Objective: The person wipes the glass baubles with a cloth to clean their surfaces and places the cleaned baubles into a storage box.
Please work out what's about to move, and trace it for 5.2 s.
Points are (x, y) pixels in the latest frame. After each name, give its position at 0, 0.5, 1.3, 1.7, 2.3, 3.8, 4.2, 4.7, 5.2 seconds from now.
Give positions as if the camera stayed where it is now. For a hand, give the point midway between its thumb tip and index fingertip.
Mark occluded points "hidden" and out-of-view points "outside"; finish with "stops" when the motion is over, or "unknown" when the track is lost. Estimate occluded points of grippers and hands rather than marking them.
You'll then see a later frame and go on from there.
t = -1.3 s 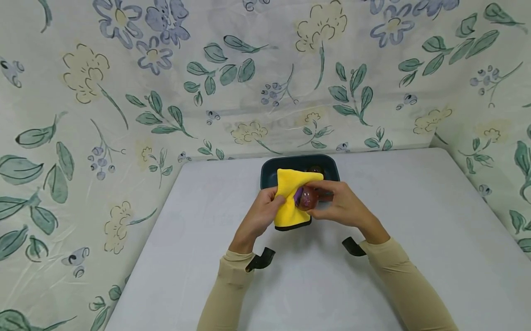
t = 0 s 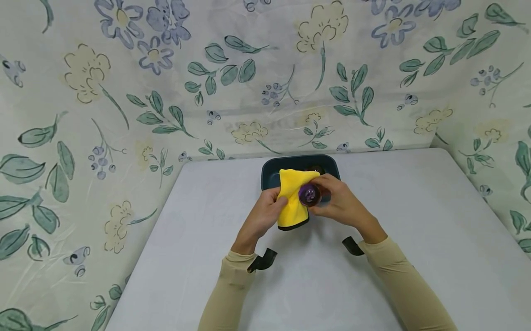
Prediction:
yellow cloth with black trim: (293, 199) (292, 199) (292, 199) (293, 201) (293, 200) (293, 204) (293, 207) (295, 215) (304, 229)
purple glass bauble: (309, 195) (308, 197) (305, 196) (308, 195) (310, 197) (303, 194) (302, 194) (303, 190) (297, 174)
left hand: (278, 194) (278, 195) (276, 195) (277, 196) (277, 194) (273, 198) (271, 200) (274, 205) (281, 216)
right hand: (294, 196) (293, 199) (291, 197) (293, 196) (294, 197) (290, 195) (290, 195) (290, 192) (285, 175)

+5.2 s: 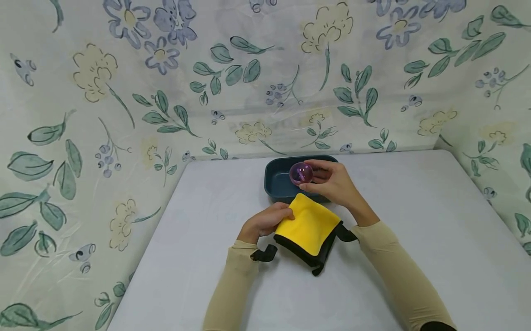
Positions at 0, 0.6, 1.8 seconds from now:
yellow cloth with black trim: (308, 229) (297, 229) (278, 232)
purple glass bauble: (301, 174) (285, 171) (282, 182)
left hand: (285, 216) (270, 219) (248, 225)
right hand: (289, 175) (273, 171) (267, 183)

